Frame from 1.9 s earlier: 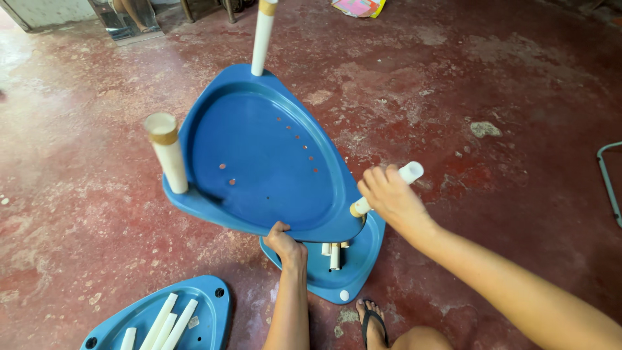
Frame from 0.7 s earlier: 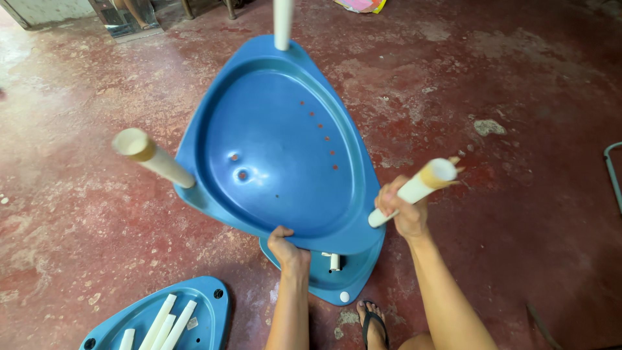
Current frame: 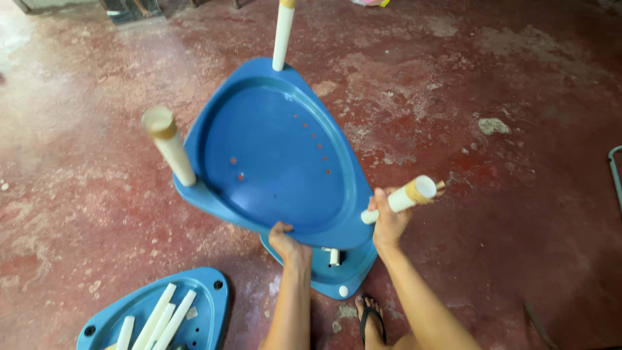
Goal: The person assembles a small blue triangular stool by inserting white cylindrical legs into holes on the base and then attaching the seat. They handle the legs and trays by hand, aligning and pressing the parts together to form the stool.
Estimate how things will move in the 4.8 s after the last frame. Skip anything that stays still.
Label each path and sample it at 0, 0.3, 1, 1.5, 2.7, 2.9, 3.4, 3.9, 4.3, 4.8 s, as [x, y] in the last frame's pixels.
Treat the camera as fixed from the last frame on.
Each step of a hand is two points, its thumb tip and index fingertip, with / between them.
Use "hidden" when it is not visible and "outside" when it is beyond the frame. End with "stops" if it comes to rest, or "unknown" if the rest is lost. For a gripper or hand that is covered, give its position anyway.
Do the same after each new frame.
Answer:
blue triangular tray with legs: [272, 160] [267, 160] [290, 158] [282, 169] [330, 178] [338, 182] [327, 201] [325, 175] [323, 183] [333, 181]
blue triangular tray with white caps: [328, 264] [328, 264] [328, 264] [333, 248] [343, 244] stops
long white leg with frayed tape: [398, 200] [377, 183] [360, 167] [350, 173] [398, 260] [402, 254] [351, 209] [258, 191] [254, 200] [266, 197]
short white leg with taped end: [334, 257] [334, 257] [334, 257] [334, 257] [334, 257] [334, 257] [334, 257] [334, 257] [342, 253] [354, 250]
left hand: [289, 227]/[287, 217] [284, 222]/[279, 210] [303, 206]/[304, 203] [299, 212]/[298, 210] [303, 229]/[300, 222] [341, 253]/[286, 215] [366, 272]/[384, 251] [307, 233]/[304, 210] [306, 240]/[294, 212] [320, 235]/[308, 207]
right hand: [378, 191]/[386, 194] [422, 217]/[411, 189] [356, 263]/[365, 267] [362, 261]/[362, 265] [381, 226]/[384, 213] [386, 235]/[389, 221] [370, 224]/[372, 207] [359, 224]/[358, 224] [336, 263]/[337, 250] [352, 254]/[354, 251]

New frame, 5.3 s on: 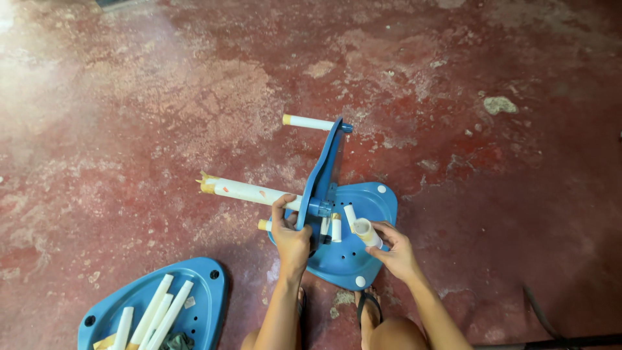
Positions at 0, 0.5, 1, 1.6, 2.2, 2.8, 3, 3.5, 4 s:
blue triangular tray with legs: [322, 175] [321, 177] [326, 181] [324, 179] [328, 177] [355, 197] [382, 190] [341, 182] [347, 177]
long white leg with frayed tape: [251, 193] [253, 192] [257, 189] [253, 189] [252, 187] [261, 179] [264, 188] [229, 230] [245, 233]
short white leg with taped end: [367, 233] [360, 231] [357, 225] [346, 228] [349, 231] [311, 266] [303, 269] [292, 294] hidden
left hand: [308, 227]/[293, 196] [310, 229]/[296, 198] [314, 229]/[303, 199] [305, 231]/[299, 204] [302, 233]/[297, 206] [290, 241]/[295, 218] [295, 251]/[287, 202] [299, 219]/[299, 207] [302, 226]/[301, 214]
right hand: [367, 250]/[367, 224] [359, 250]/[353, 223] [354, 239]/[351, 213] [338, 244]/[341, 217] [375, 202]/[344, 215] [374, 176]/[374, 184] [361, 180]/[358, 190] [348, 210]/[346, 223] [321, 235]/[326, 236]

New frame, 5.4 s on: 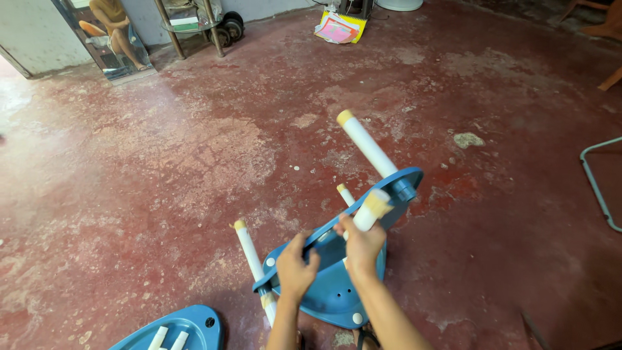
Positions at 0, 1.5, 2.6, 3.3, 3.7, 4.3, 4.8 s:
blue triangular tray with legs: [335, 233] [351, 252] [339, 244] [319, 241] [333, 239] [318, 227] [333, 232]
long white leg with frayed tape: [249, 250] [272, 281] [260, 280] [248, 273] [259, 271] [284, 236] [301, 210]
short white leg with taped end: [269, 307] hidden hidden hidden [298, 326] [312, 286] [323, 257]
short white leg with taped end: [367, 214] [351, 270] [350, 262] [343, 261] [346, 268] [301, 278] [286, 305]
left hand: [313, 251]/[310, 233] [338, 230]/[339, 230] [327, 221]/[326, 234] [326, 226]/[318, 230] [328, 232]/[321, 233] [278, 242]/[279, 233] [268, 275]/[277, 249]
right hand: [343, 215]/[349, 213] [338, 283]/[351, 265] [346, 272]/[360, 254] [335, 267]/[349, 254] [340, 267]/[338, 278] [402, 205]/[370, 223] [404, 190]/[394, 201]

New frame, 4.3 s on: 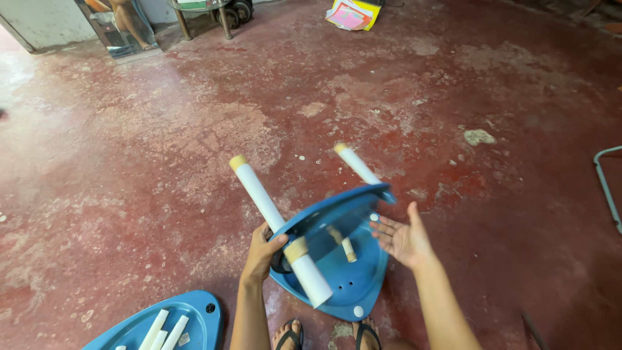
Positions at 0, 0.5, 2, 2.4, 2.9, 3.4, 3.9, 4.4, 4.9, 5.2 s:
blue triangular tray with legs: [328, 222] [343, 227] [311, 235] [316, 229] [331, 237] [336, 254] [333, 258] [338, 232] [338, 239] [337, 238]
long white leg with frayed tape: [292, 230] [311, 204] [311, 186] [318, 181] [346, 188] [335, 194] [323, 200] [318, 182] [318, 187] [331, 170]
short white leg with taped end: [321, 282] [331, 253] [342, 220] [352, 207] [384, 229] [380, 225] [376, 221] [367, 208] [368, 208] [388, 189]
short white leg with taped end: [308, 273] [293, 299] [262, 301] [274, 294] [277, 309] [294, 334] outside [307, 347] [318, 349] [336, 332]
short white leg with taped end: [349, 250] [349, 250] [349, 250] [344, 250] [402, 225] [384, 233] [364, 240] [360, 242] [364, 248] [349, 255]
left hand: [286, 237]/[288, 226] [277, 270]/[286, 243] [320, 246]/[314, 223] [321, 242]/[312, 221] [334, 246]/[324, 223] [338, 257]/[331, 235] [344, 258]/[335, 232] [338, 254]/[335, 230] [349, 260]/[338, 240] [319, 228]/[332, 235]
right hand: [415, 203]/[380, 219] [417, 187]/[407, 198] [329, 263]/[336, 248] [338, 264]/[348, 264] [404, 237]/[407, 226] [385, 244]/[394, 225] [370, 253]/[376, 232] [358, 254]/[372, 232] [362, 258]/[369, 241] [353, 267]/[357, 241]

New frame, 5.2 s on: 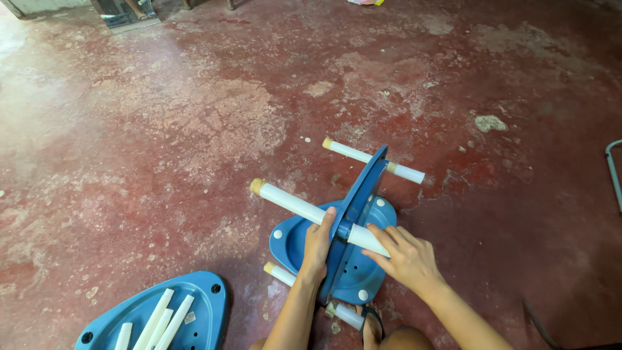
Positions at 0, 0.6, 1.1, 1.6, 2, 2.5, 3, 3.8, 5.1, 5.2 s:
blue triangular tray with legs: [350, 222] [352, 203] [359, 199] [350, 189] [370, 198] [367, 198] [359, 219] [343, 210] [347, 211] [349, 203]
long white leg with frayed tape: [347, 151] [340, 146] [344, 144] [331, 128] [366, 138] [362, 135] [365, 144] [339, 138] [334, 139] [337, 133]
short white leg with taped end: [406, 173] [393, 170] [397, 173] [386, 154] [419, 169] [416, 166] [425, 170] [396, 155] [394, 152] [399, 146]
short white leg with taped end: [346, 315] [327, 307] [325, 304] [325, 288] [334, 292] [336, 292] [353, 308] [349, 299] [357, 300] [359, 294]
short white leg with taped end: [371, 241] [370, 239] [370, 244] [371, 241] [382, 253] [380, 249] [371, 242] [398, 228] [372, 231] [373, 231]
left hand: [331, 211]/[344, 218] [339, 211]/[342, 220] [345, 215]/[344, 221] [343, 216]/[339, 213] [354, 224]/[351, 222] [349, 216]/[349, 217] [334, 207]/[339, 215] [326, 204]/[332, 211] [332, 209]/[337, 213] [334, 209]/[339, 212]
right hand: [366, 252]/[372, 226] [364, 254]/[370, 227] [361, 256]/[372, 253] [382, 253]/[374, 228] [388, 250]/[373, 248] [405, 241]/[379, 237] [406, 255]/[392, 244] [397, 232]/[395, 217] [366, 240]/[379, 223] [364, 239]/[377, 222]

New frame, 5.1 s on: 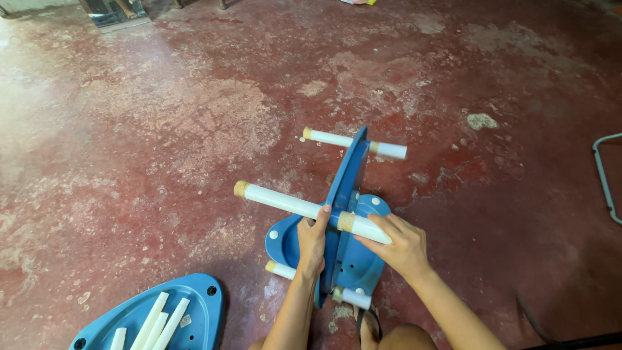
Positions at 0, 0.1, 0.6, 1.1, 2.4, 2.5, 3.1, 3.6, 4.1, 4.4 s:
blue triangular tray with legs: [342, 209] [344, 202] [350, 184] [332, 197] [282, 182] [284, 186] [299, 216] [309, 245] stops
blue triangular tray with white caps: [333, 246] [333, 246] [333, 246] [333, 246] [341, 240] [349, 236] [438, 179] [475, 148] [447, 134] [348, 163]
long white leg with frayed tape: [328, 138] [330, 131] [329, 124] [323, 116] [301, 103] [300, 106] [337, 138] [367, 168] hidden hidden
short white leg with taped end: [353, 297] [355, 292] [332, 283] hidden hidden hidden hidden hidden hidden hidden
short white leg with taped end: [366, 228] [368, 229] [370, 232] [377, 242] [325, 219] [328, 220] hidden hidden hidden hidden
left hand: [327, 207]/[332, 212] [328, 207]/[333, 211] [338, 210]/[338, 210] [355, 221]/[341, 209] [323, 212]/[311, 200] [325, 213]/[312, 203] [346, 258]/[337, 245] [337, 297]/[343, 275] [266, 230]/[260, 218] [206, 238]/[216, 226]
right hand: [360, 238]/[373, 220] [359, 237]/[371, 220] [362, 240]/[374, 227] [373, 227]/[374, 204] [372, 252]/[377, 253] [382, 251]/[387, 251] [443, 230]/[449, 236] [471, 221]/[478, 224] [461, 209]/[476, 207] [394, 214]/[401, 208]

